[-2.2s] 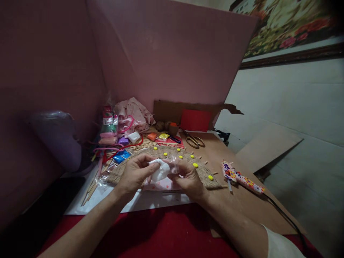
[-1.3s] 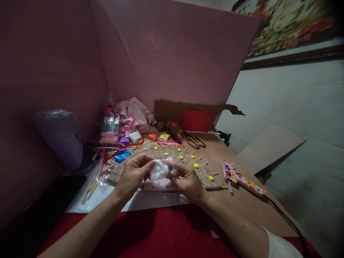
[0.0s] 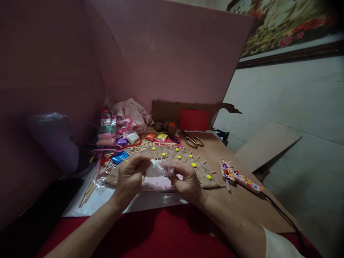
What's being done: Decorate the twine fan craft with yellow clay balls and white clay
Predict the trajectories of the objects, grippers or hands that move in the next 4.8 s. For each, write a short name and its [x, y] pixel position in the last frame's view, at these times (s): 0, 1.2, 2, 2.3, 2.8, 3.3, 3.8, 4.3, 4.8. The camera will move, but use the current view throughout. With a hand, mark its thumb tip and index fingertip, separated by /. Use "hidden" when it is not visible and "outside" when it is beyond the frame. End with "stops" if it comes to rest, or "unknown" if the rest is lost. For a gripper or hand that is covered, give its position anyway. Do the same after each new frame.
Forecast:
clear plastic bag of white clay: [155, 169] [155, 166] [167, 200] [159, 194] [151, 201] [160, 168] [158, 166] stops
left hand: [150, 162]/[150, 162] [150, 161]/[150, 161] [164, 179]/[161, 181] [162, 174]/[157, 178] [161, 177]/[156, 180] [164, 172]/[165, 166] [160, 168]/[162, 163] stops
right hand: [167, 174]/[160, 166] [165, 174]/[161, 159] [169, 183]/[167, 187] [167, 180]/[165, 190] [166, 192]/[161, 196] [166, 170]/[164, 169] [164, 171]/[160, 161] [165, 170]/[161, 161] [164, 173]/[160, 162]

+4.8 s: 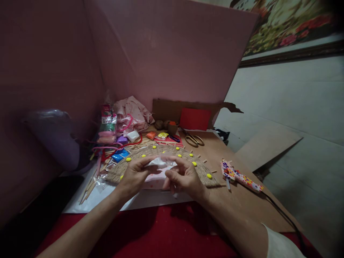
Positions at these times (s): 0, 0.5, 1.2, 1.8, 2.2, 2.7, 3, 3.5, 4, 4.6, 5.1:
left hand: [161, 168]/[164, 161] [160, 166]/[162, 158] [159, 166]/[162, 158] [155, 164]/[158, 156] [157, 164]/[158, 156] [160, 165]/[161, 159] [161, 163]/[164, 160] [161, 164]/[165, 163] [160, 161]/[162, 161] [158, 160]/[159, 162] [156, 158]/[159, 161]

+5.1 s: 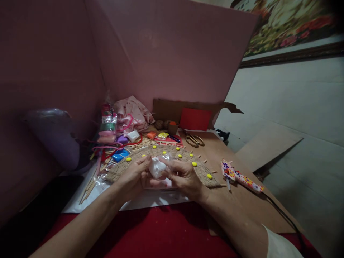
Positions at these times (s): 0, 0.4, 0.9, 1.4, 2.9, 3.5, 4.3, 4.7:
left hand: [156, 158]/[159, 161] [158, 161]/[160, 160] [161, 166]/[156, 164] [164, 170]/[160, 160] [160, 164]/[157, 164] [157, 171]/[153, 170] [162, 164]/[151, 166] [158, 161]/[147, 164]
right hand: [163, 173]/[158, 160] [164, 171]/[159, 160] [159, 177]/[160, 166] [162, 171]/[166, 163] [170, 162]/[165, 160] [165, 175]/[159, 168] [171, 166]/[171, 167] [171, 165]/[167, 161]

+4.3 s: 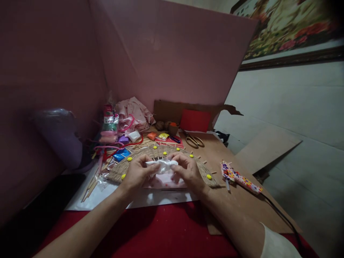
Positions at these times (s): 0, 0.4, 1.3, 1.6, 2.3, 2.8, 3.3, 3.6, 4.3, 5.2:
clear plastic bag of white clay: [160, 166] [157, 163] [159, 167] [159, 168] [161, 172] [159, 168] [161, 170] [160, 165] [158, 168] [153, 163]
left hand: [163, 164]/[152, 165] [159, 161]/[148, 163] [159, 167]/[154, 170] [161, 165]/[158, 164] [163, 169]/[159, 170] [160, 163]/[153, 164] [166, 168]/[159, 168] [161, 162]/[154, 162] [163, 164]/[155, 164] [157, 159]/[150, 160]
right hand: [171, 165]/[172, 167] [171, 164]/[168, 161] [165, 169]/[162, 167] [166, 169]/[160, 166] [166, 172]/[163, 174] [168, 173]/[164, 173] [168, 178]/[168, 177] [171, 162]/[174, 165] [166, 172]/[166, 174] [175, 160]/[171, 163]

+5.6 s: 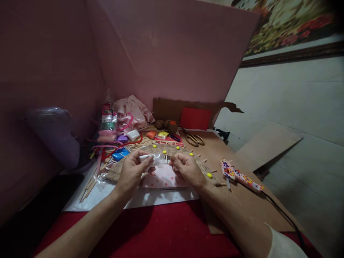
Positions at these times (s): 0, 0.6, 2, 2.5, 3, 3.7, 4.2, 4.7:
clear plastic bag of white clay: [151, 159] [157, 166] [153, 167] [152, 167] [152, 167] [160, 173] [161, 170] [157, 170]
left hand: [156, 157]/[149, 158] [162, 165]/[153, 165] [161, 163]/[157, 166] [159, 161]/[154, 165] [159, 161]/[154, 165] [167, 175]/[167, 174] [166, 171]/[167, 169] [164, 169]/[164, 167]
right hand: [170, 156]/[172, 165] [172, 160]/[178, 165] [174, 153]/[171, 155] [169, 158]/[171, 164] [174, 154]/[169, 163] [173, 157]/[173, 161] [175, 157]/[174, 163] [177, 155]/[176, 160]

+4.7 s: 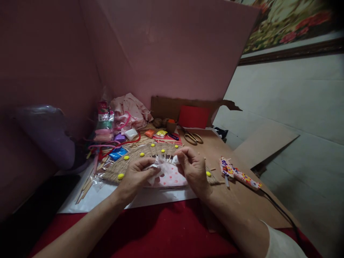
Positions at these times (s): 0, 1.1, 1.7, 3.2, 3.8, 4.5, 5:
clear plastic bag of white clay: [155, 170] [154, 168] [158, 169] [156, 174] [158, 179] [160, 180] [161, 180]
small piece of white clay: [175, 161] [178, 167] [180, 173] [178, 163] stops
left hand: [162, 168]/[162, 166] [160, 162]/[156, 163] [162, 165]/[160, 163] [160, 160]/[158, 164] [160, 163]/[159, 167] stops
right hand: [175, 154]/[174, 159] [163, 163]/[166, 165] [169, 159]/[170, 164] [165, 161]/[168, 165] [165, 163]/[169, 167] stops

